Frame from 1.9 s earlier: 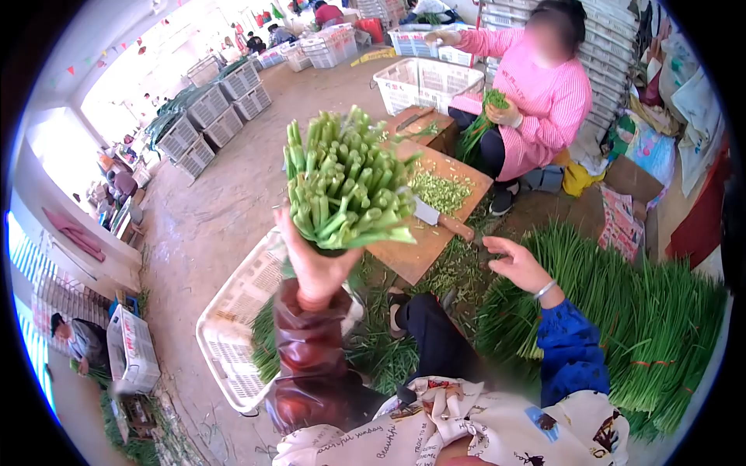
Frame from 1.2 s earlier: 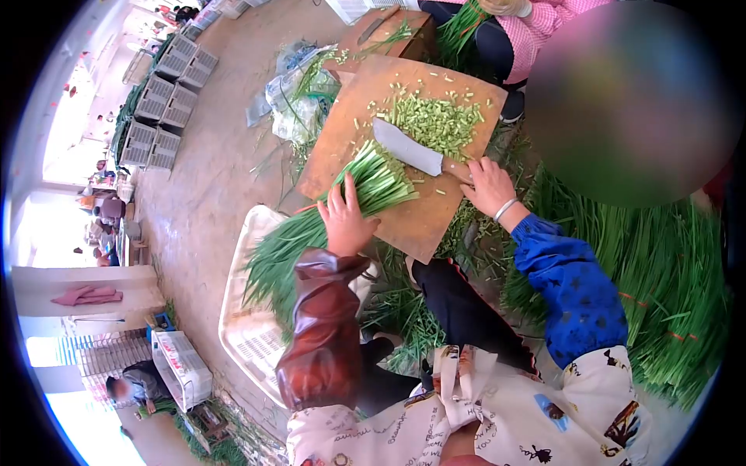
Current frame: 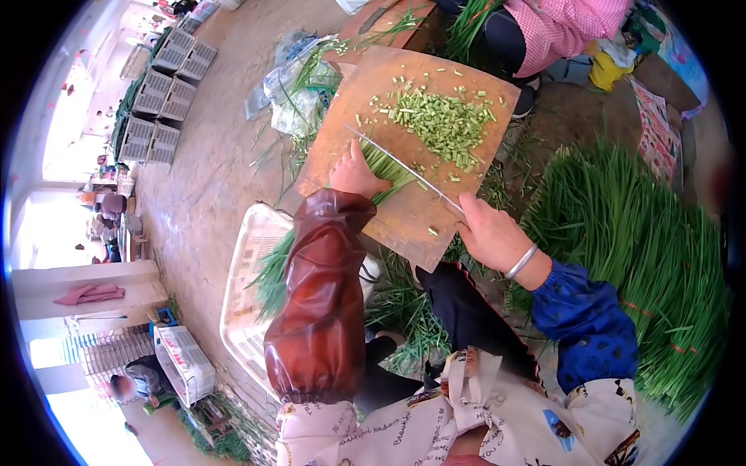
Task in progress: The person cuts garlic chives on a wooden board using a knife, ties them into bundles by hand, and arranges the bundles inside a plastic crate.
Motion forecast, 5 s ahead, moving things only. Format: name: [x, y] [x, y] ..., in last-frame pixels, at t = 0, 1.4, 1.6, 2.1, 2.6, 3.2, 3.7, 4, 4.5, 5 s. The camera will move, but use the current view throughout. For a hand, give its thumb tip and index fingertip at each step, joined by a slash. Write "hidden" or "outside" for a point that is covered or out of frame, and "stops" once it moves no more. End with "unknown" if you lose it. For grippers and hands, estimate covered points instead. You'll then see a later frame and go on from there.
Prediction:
garlic chive bundle with red tie: [371, 182] [379, 184] [379, 182] [381, 186] [377, 181] [380, 184] [335, 218] [319, 306] [290, 384] [302, 408]
knife with wooden handle: [417, 176] [390, 154] [401, 160] [401, 165] [411, 127] [393, 161] [431, 141] [431, 155] stops
left hand: [386, 185]/[353, 148] [387, 178]/[362, 153] [385, 178]/[361, 154] [385, 179]/[360, 155] [384, 175]/[357, 152] [385, 178]/[361, 153] [339, 205]/[310, 180] [336, 340]/[292, 294] [267, 398]/[271, 374] [295, 434]/[290, 414]
right hand: [465, 226]/[469, 210] [424, 192]/[429, 178] [431, 200]/[439, 189] [428, 197]/[432, 189] [434, 160]/[441, 151] [421, 197]/[430, 186] [444, 181]/[456, 156] [365, 275]/[338, 305] [293, 358]/[283, 371] [304, 414]/[307, 413]

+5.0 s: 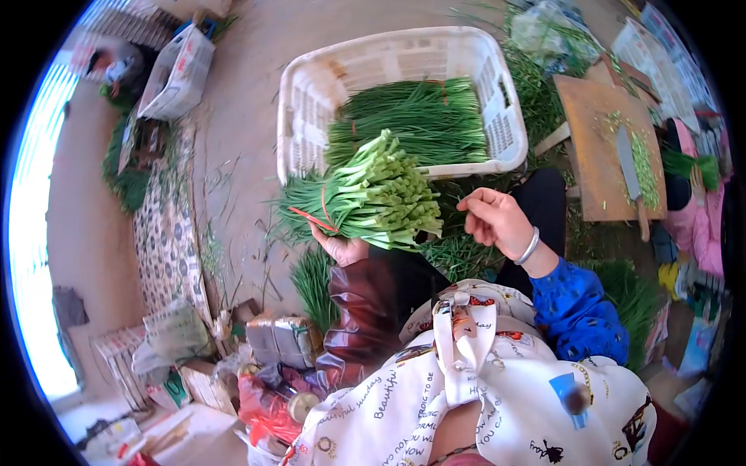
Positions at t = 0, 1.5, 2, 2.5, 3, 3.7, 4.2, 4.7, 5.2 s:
garlic chive bundle with red tie: [356, 200] [348, 242] [329, 237] [339, 238] [349, 238] [342, 236] [348, 236] [353, 246] [353, 253]
left hand: [309, 221]/[323, 194] [314, 263]/[330, 230] [306, 271]/[317, 246] unknown
right hand: [465, 209]/[451, 210] [438, 264]/[434, 271] [488, 263]/[477, 246] [409, 242]/[419, 235] [428, 262]/[439, 256] [558, 238]/[554, 217] [413, 241]/[416, 232] [427, 248]/[434, 242] [459, 261]/[451, 247]

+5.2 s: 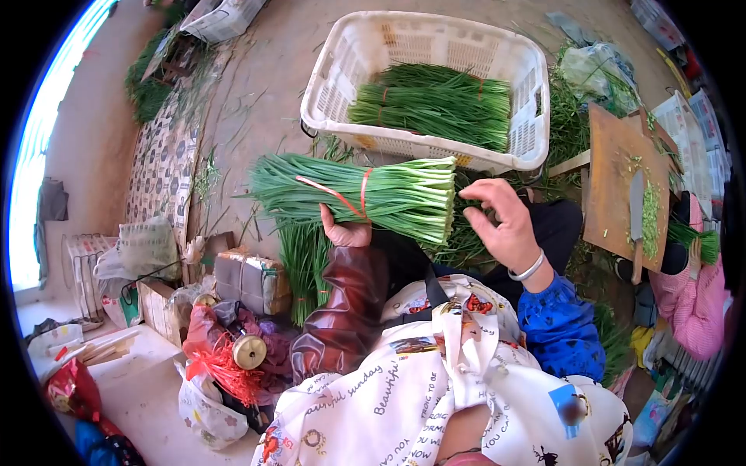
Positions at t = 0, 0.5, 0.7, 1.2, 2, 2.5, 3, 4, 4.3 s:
garlic chive bundle with red tie: [356, 195] [358, 188] [362, 156] [432, 123] [485, 127] [464, 100] [383, 155] [391, 169] [394, 169]
left hand: [318, 204]/[334, 181] [331, 198]/[346, 175] [361, 178]/[373, 159] [445, 173]/[438, 151] [453, 160]/[404, 116] [433, 115]/[447, 116] [353, 189]/[355, 165] [368, 196]/[377, 183] [376, 200]/[376, 183]
right hand: [470, 215]/[467, 195] [489, 202]/[486, 191] [478, 207]/[475, 194] [470, 197]/[456, 169] [480, 211]/[499, 154] [443, 200]/[479, 134] [393, 239]/[376, 210] [397, 232]/[387, 212] [400, 232]/[390, 212]

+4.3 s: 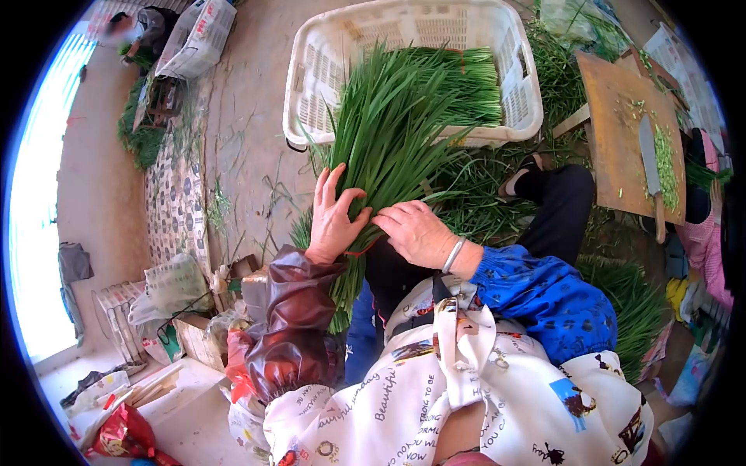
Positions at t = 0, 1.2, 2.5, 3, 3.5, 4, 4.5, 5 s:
left hand: [365, 210]/[360, 193] [360, 206]/[370, 193] [376, 221]/[369, 195] [377, 221]/[369, 194] [374, 218]/[367, 188] [359, 220]/[337, 196] [364, 225]/[340, 195] [349, 216]/[339, 197]
right hand: [393, 238]/[379, 220] [406, 220]/[393, 201] [426, 157]/[426, 147] [431, 161]/[433, 157] [456, 211]/[458, 231] [426, 221]/[416, 224] [427, 245]/[421, 239] [391, 233]/[384, 206]

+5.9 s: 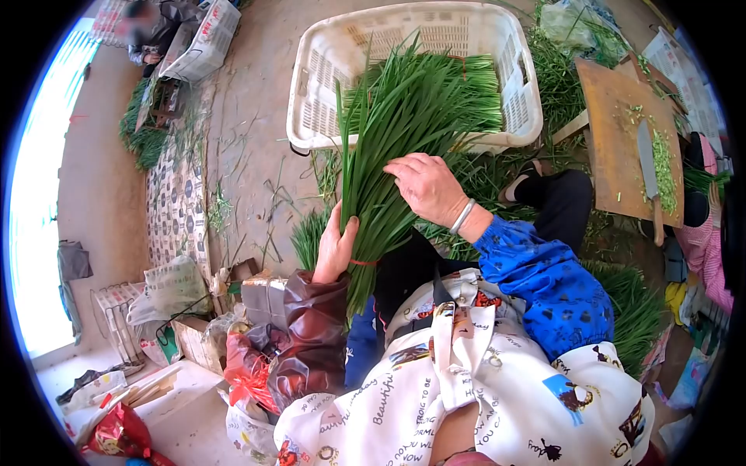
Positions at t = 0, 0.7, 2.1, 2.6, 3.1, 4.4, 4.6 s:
garlic chive bundle with red tie: [379, 181] [383, 179] [386, 182] [429, 210] [372, 188] [379, 182] [370, 186]
left hand: [353, 219]/[344, 200] [358, 220]/[345, 200] [366, 232]/[340, 197] [370, 258]/[360, 217] [347, 216]/[352, 203] [358, 217]/[350, 200] [347, 208]/[347, 197]
right hand: [400, 183]/[393, 171] [391, 153]/[395, 159] [465, 223]/[461, 227] [426, 188]/[397, 194] [472, 205]/[468, 199] [383, 243]/[377, 207] [386, 247]/[383, 214]

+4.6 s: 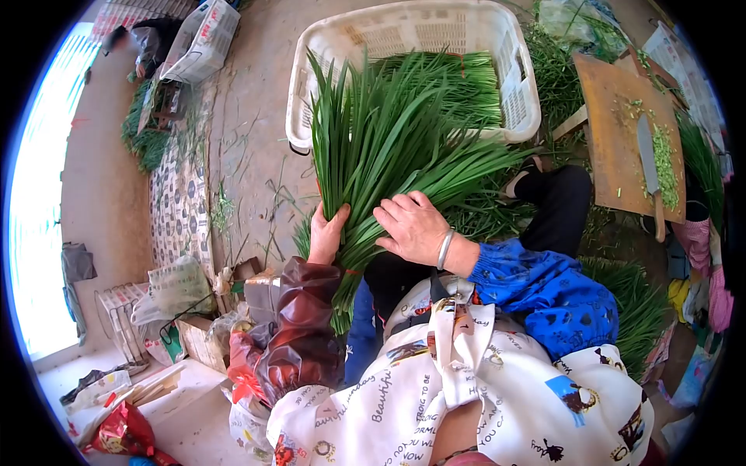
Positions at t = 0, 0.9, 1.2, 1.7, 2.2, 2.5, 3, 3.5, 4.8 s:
garlic chive bundle with red tie: [367, 184] [369, 188] [369, 188] [368, 189] [367, 188] [376, 191] [398, 175] [367, 235] [387, 46]
left hand: [345, 206]/[345, 195] [348, 210]/[343, 200] [351, 211]/[345, 200] [342, 207]/[342, 199] [348, 211]/[348, 200] [355, 208]/[356, 198] [358, 285]/[336, 230] [306, 272]/[294, 241] [302, 137]/[281, 127]
right hand: [384, 244]/[380, 212] [405, 162]/[413, 148] [403, 172]/[415, 166] [478, 218]/[472, 218] [396, 236]/[381, 199] [395, 214]/[384, 174] [382, 251]/[335, 205] [402, 254]/[350, 207] [399, 50]/[377, 35]

